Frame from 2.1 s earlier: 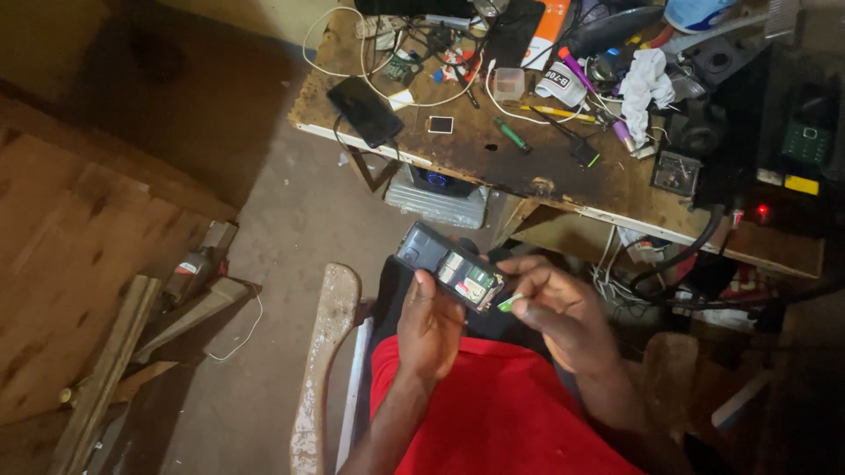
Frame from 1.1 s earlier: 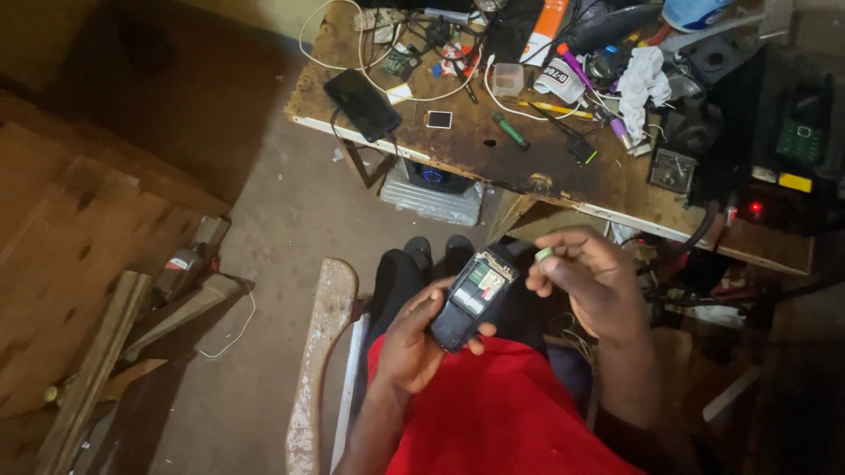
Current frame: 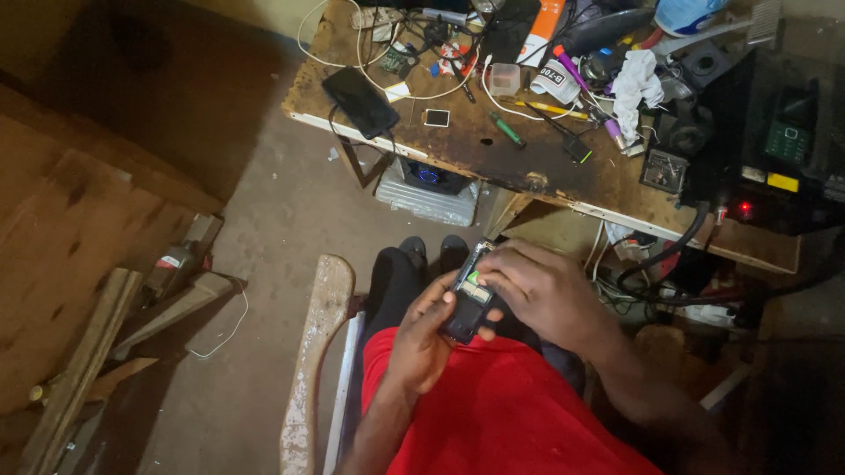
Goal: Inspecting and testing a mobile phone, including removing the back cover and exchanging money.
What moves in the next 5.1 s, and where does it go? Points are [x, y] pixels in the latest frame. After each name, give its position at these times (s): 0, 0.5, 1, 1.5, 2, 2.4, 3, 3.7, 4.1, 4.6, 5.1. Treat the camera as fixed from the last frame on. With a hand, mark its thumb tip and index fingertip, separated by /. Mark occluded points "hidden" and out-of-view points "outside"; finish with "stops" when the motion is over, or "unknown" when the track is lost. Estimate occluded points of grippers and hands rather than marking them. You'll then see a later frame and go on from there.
black phone with open back: [473, 293] [471, 295] [472, 292] [475, 291] [473, 283] [472, 285] [465, 279] [461, 270] stops
green SIM card: [475, 278] [472, 281] [473, 271] [472, 276] [470, 271] [470, 272] [460, 267] [456, 262] stops
red and white SIM card: hidden hidden hidden hidden [489, 272] [484, 273] [477, 268] [468, 267] stops
left hand: [453, 295]/[476, 275] [452, 296]/[476, 273] [449, 294]/[473, 268] [455, 290]/[476, 267] [454, 291]/[471, 262] [453, 289]/[467, 263] [444, 290]/[459, 261] [439, 291]/[447, 260] [443, 294]/[449, 256] stops
right hand: [487, 276]/[483, 271] [480, 279]/[472, 267] [489, 270]/[485, 254] [481, 279]/[477, 272] [497, 272]/[498, 258] [497, 269]/[498, 263] [498, 261]/[476, 258] [478, 263]/[464, 260] stops

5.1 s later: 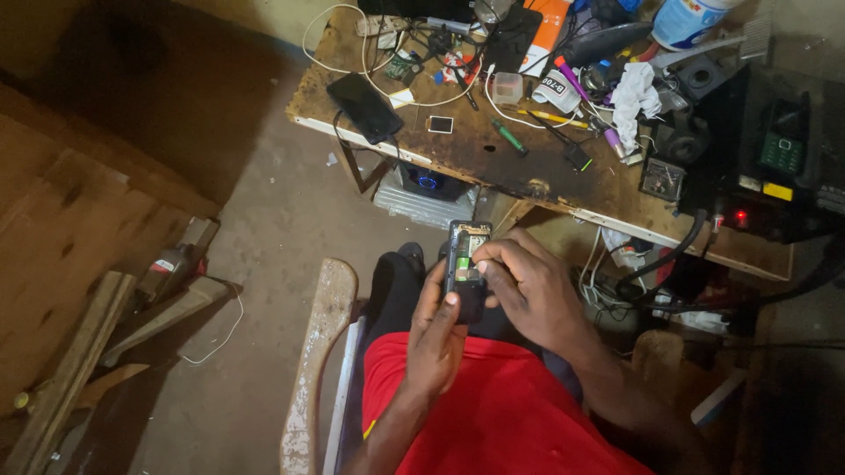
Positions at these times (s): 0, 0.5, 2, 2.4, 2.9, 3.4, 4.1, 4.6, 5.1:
right hand: [485, 265]/[477, 260] [487, 273]/[468, 251] [476, 278]/[476, 267] [469, 274]/[473, 273] [481, 276]/[483, 269] [474, 278]/[472, 277] [478, 280]/[483, 274] [473, 279]/[474, 273] [478, 270]/[476, 262]

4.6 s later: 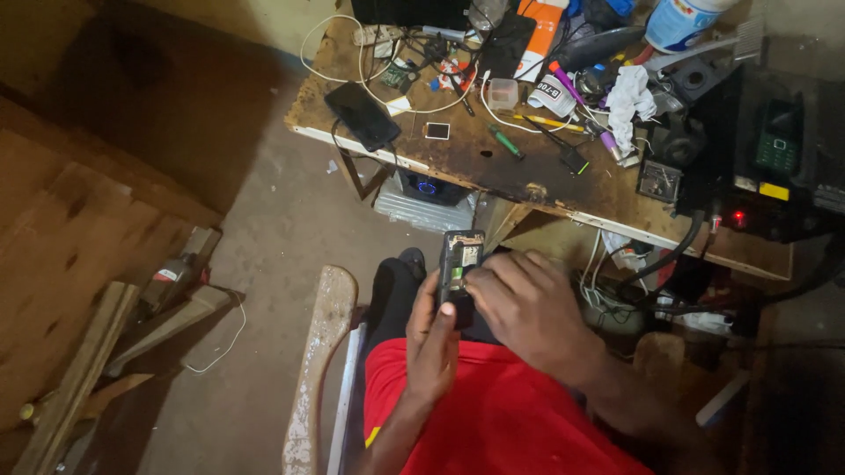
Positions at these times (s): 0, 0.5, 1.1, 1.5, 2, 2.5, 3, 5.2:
black phone with open back: [458, 278] [451, 275] [461, 282] [471, 184] outside outside stops
green SIM card: [457, 273] [446, 270] [455, 275] [478, 184] outside hidden hidden hidden
red and white SIM card: [461, 280] [460, 279] [466, 290] [473, 198] hidden hidden hidden hidden
left hand: [447, 306]/[446, 268] [437, 302]/[439, 265] [447, 291]/[455, 268] [376, 263]/[373, 250] [372, 270]/[355, 264] [373, 277]/[361, 275] [348, 273]/[344, 275] [372, 310]/[366, 298]
right hand: [472, 284]/[473, 278] [476, 275]/[474, 267] [475, 265]/[466, 230] [504, 192]/[508, 169] outside outside [489, 217]/[480, 224] unknown

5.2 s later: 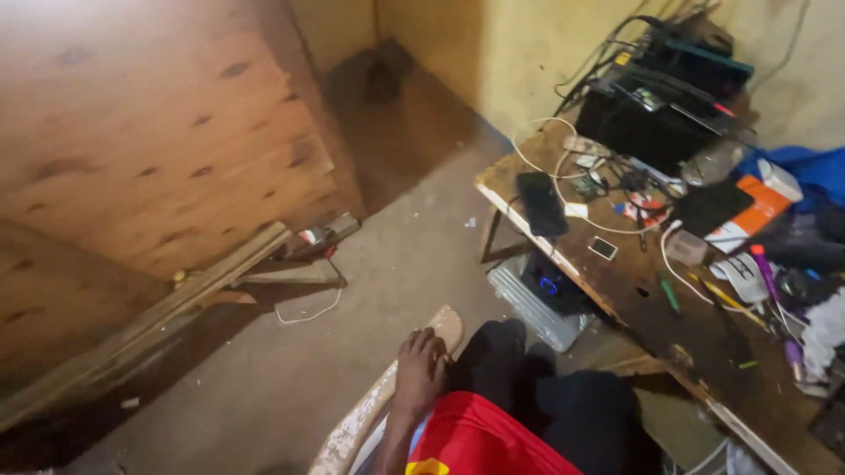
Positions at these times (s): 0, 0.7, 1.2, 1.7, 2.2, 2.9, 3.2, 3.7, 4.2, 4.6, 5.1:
dark green keypad phone: hidden hidden [539, 361] [531, 354] [495, 358] [525, 365] [527, 365] [527, 366] [531, 361] [540, 357] [538, 361]
left hand: [442, 358]/[443, 344] [439, 350]/[429, 332] [442, 348]/[433, 329] [445, 343]/[436, 329] [472, 346]/[491, 358] [516, 365]/[511, 384] [519, 363]/[515, 381] [520, 363]/[513, 384] [522, 359]/[514, 381] [530, 355]/[517, 378] [531, 359]/[518, 381]

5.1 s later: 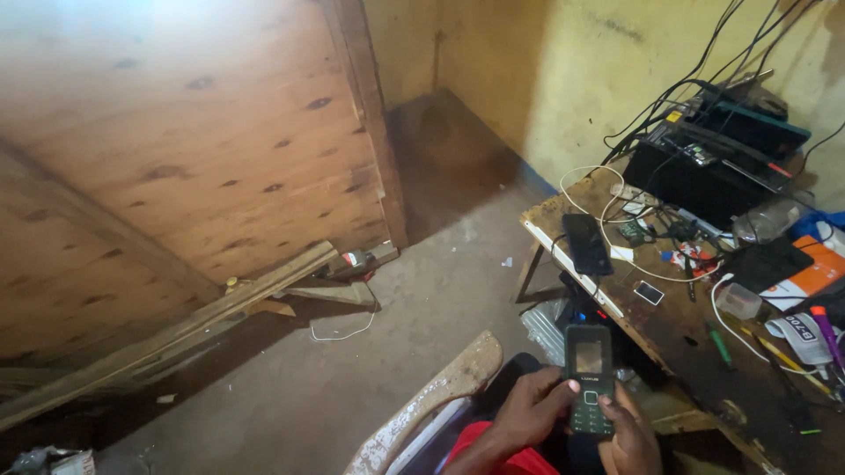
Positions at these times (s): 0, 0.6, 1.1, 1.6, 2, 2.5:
right hand: [604, 397]/[589, 371] [602, 399]/[585, 373] [598, 400]/[578, 380] [596, 396]/[582, 371] [590, 386]/[576, 363] [593, 388]/[575, 370]

